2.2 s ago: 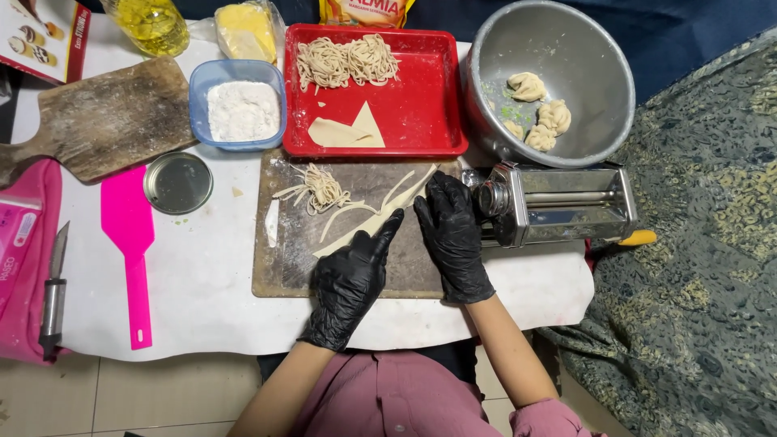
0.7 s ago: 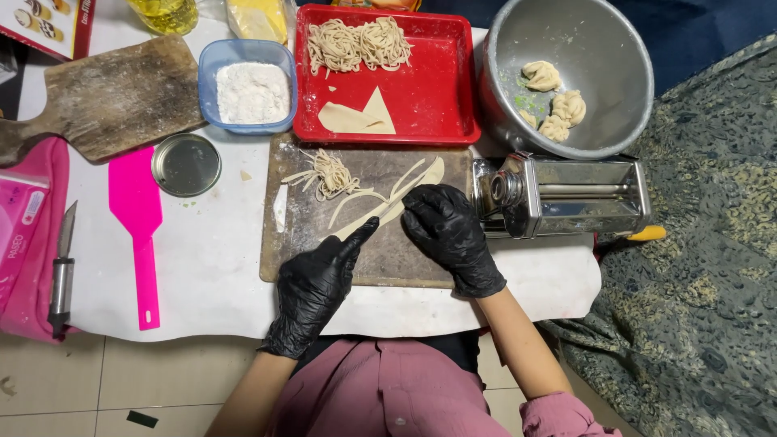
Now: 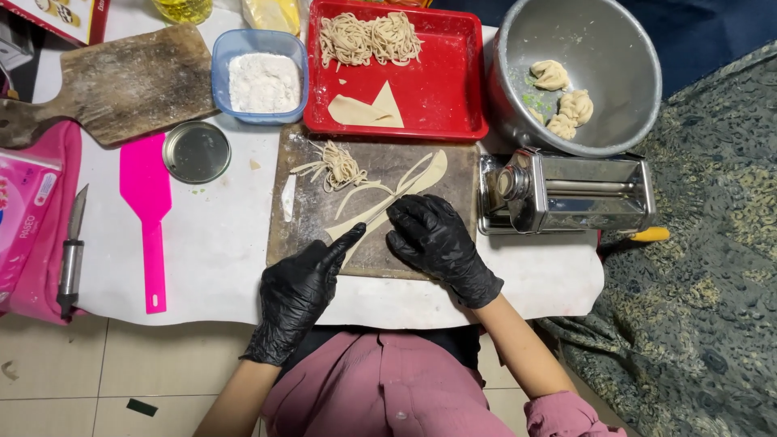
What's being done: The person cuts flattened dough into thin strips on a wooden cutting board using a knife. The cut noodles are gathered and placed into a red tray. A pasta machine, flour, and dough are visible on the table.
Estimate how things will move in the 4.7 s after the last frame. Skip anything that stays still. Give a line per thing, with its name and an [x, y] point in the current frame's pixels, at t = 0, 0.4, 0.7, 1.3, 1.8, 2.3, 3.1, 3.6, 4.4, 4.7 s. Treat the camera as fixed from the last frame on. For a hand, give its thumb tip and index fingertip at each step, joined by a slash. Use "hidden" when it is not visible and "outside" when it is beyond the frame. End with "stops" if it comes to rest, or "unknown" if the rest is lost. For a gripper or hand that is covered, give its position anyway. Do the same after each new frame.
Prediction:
small kitchen knife: [370, 220] [355, 231] [351, 233] [332, 247] [304, 269] [332, 246] [401, 195] [414, 189] [423, 183] [407, 192]
long flat dough sheet: [391, 205] [385, 210] [383, 211] [383, 212] [382, 214] [382, 218] [410, 194] [417, 186] [421, 181] [410, 192]
left hand: [343, 269]/[346, 251] [320, 278]/[330, 259] [314, 283]/[325, 263] [292, 295]/[304, 279] [258, 313]/[278, 284] [302, 290]/[307, 266] [388, 235]/[382, 231] [400, 229]/[399, 217] [402, 221]/[392, 214] [385, 231]/[378, 230]
right hand: [388, 229]/[391, 213] [385, 235]/[386, 217] [371, 245]/[372, 230] [360, 262]/[361, 240] [366, 258]/[356, 236] [420, 204]/[434, 167] [433, 197]/[436, 173] [434, 181]/[444, 169] [432, 178]/[444, 169] [428, 179]/[442, 168]

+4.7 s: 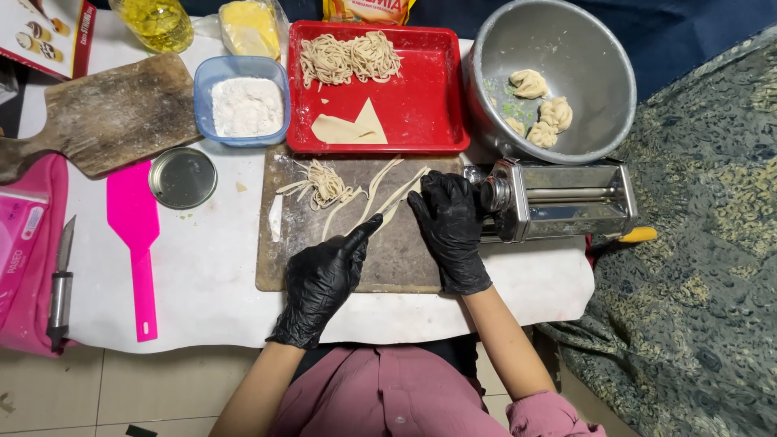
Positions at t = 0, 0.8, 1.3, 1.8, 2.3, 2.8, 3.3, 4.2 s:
small kitchen knife: [387, 210] [378, 220] [366, 234] [350, 249] [338, 259] [328, 266] [312, 275] [340, 244]
long flat dough sheet: [393, 208] [387, 215] [381, 221] [373, 225] [372, 225] [376, 224] stops
left hand: [368, 250]/[361, 249] [356, 265]/[356, 250] [351, 280]/[347, 264] [333, 299]/[334, 276] [313, 313]/[320, 279] [297, 315]/[307, 288] [272, 324]/[285, 291] [322, 299]/[316, 284]
right hand: [411, 194]/[424, 182] [393, 214]/[398, 203] [391, 218]/[396, 207] [378, 231]/[381, 223] [362, 250]/[365, 240] [352, 270]/[354, 255] [349, 281]/[347, 264] [414, 217]/[416, 191]

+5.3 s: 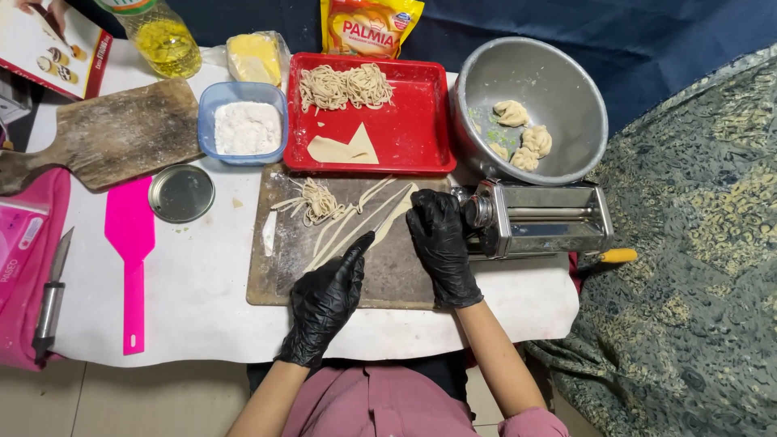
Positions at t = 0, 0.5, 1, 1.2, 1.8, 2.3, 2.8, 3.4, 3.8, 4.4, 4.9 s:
small kitchen knife: [379, 226] [389, 222] [388, 223] [390, 222] [385, 223] [381, 226] [368, 238] [368, 238] [351, 254] [335, 268] [326, 270]
long flat dough sheet: [388, 220] [395, 216] [392, 218] [392, 217] [390, 219] [388, 221] [381, 229] [377, 230] [373, 233] stops
left hand: [369, 270]/[362, 261] [377, 258]/[368, 253] [375, 269]/[367, 257] [372, 265]/[370, 255] [369, 255]/[365, 255] [362, 267]/[361, 260] [353, 279]/[347, 272] [357, 284]/[349, 269] [335, 301]/[329, 287] [306, 321]/[317, 284] [296, 309]/[302, 280]
right hand: [410, 212]/[413, 197] [411, 211]/[414, 201] [410, 209]/[415, 199] [410, 208]/[415, 201] [408, 207]/[412, 201] [396, 219]/[403, 215] [389, 226]/[394, 220] [380, 236]/[385, 232] [381, 234]/[384, 229] [365, 253]/[366, 243] [355, 266]/[355, 256]

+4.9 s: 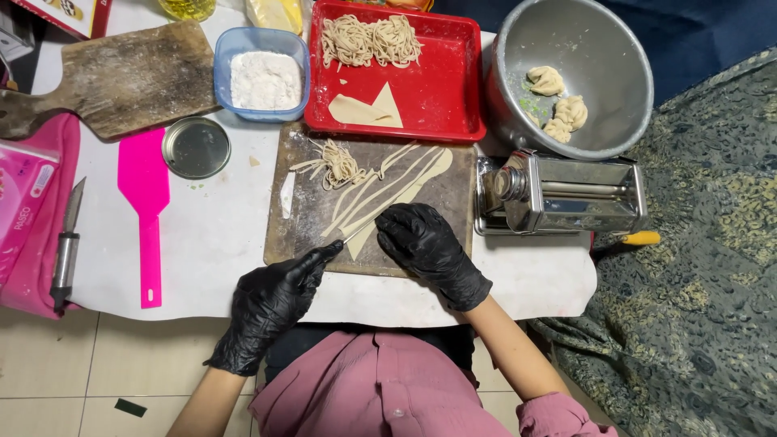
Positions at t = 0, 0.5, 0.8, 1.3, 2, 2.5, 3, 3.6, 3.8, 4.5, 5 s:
small kitchen knife: [351, 235] [334, 249] [318, 267] [358, 230] [418, 182] [423, 182] [417, 184] [399, 200] [400, 202] [399, 209] [387, 217]
long flat dough sheet: [396, 202] [395, 203] [394, 204] [395, 205] [422, 180] [425, 177] [420, 179] [409, 192] [409, 192] [406, 196] [398, 203]
left hand: [319, 273]/[325, 244] [303, 287]/[309, 268] [281, 310]/[294, 285] [340, 279]/[344, 245] [408, 231]/[400, 215] [406, 230]/[403, 214] [401, 224]/[394, 219] [386, 250]/[378, 236] [387, 237]/[382, 232] [394, 244]/[383, 246] [379, 254]/[373, 245]
right hand: [379, 232]/[380, 223] [374, 235]/[375, 227] [378, 237]/[372, 224] [434, 190]/[440, 168] [437, 171]/[450, 158] [438, 167]/[448, 160] [436, 167]/[446, 157] [429, 170]/[437, 165] [428, 172]/[436, 169] [416, 188]/[424, 187] [411, 195]/[417, 190]

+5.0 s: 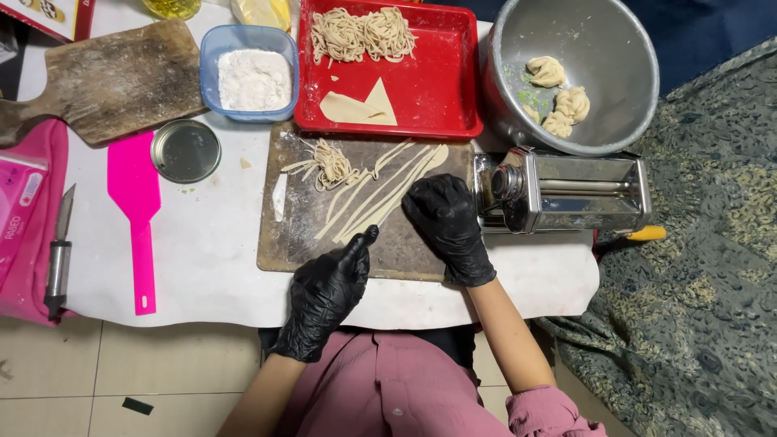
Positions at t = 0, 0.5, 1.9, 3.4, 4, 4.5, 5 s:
small kitchen knife: [379, 221] [362, 234] [342, 255] [397, 210] [419, 187] stops
long flat dough sheet: [391, 205] [387, 206] [384, 207] [408, 195] [416, 186] [411, 191] [410, 191]
left hand: [371, 259]/[365, 250] [346, 275]/[348, 256] [319, 286]/[327, 265] [388, 255]/[385, 235] [418, 227]/[407, 222] [411, 237]/[401, 240] [409, 231]/[399, 224]
right hand: [404, 197]/[410, 192] [399, 207]/[403, 198] [371, 246]/[365, 236] [432, 186]/[445, 161] stops

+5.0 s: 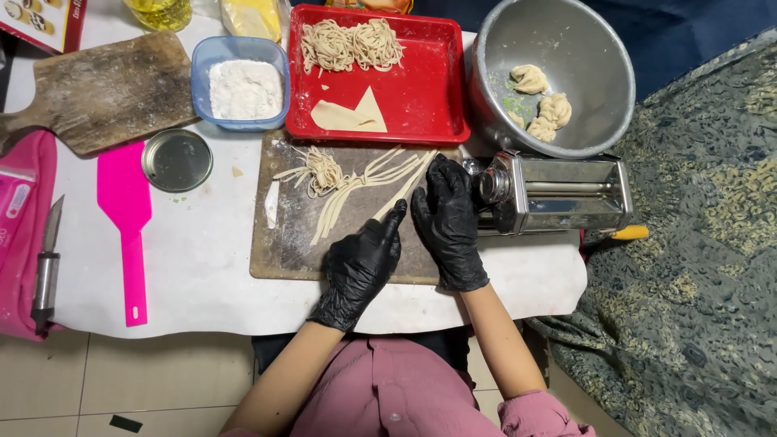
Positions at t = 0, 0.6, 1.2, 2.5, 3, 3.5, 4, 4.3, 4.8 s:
small kitchen knife: [407, 195] [395, 210] [413, 200] [390, 216] [382, 224] [354, 241] [366, 237] stops
long flat dough sheet: [401, 195] [398, 202] [406, 199] [392, 206] [388, 211] [379, 217] stops
left hand: [400, 235]/[390, 228] [390, 248]/[380, 239] [403, 244]/[408, 223] [390, 254]/[373, 248] [382, 266]/[367, 249] [350, 280]/[338, 268] [368, 273]/[350, 263] [365, 272]/[351, 262] [357, 270]/[348, 269]
right hand: [419, 190]/[428, 167] [422, 191]/[432, 164] [424, 190]/[433, 165] [413, 196]/[416, 172] [414, 197]/[418, 177] [391, 217]/[396, 184] [392, 212]/[402, 179] [393, 209]/[403, 180] [391, 222]/[387, 211]

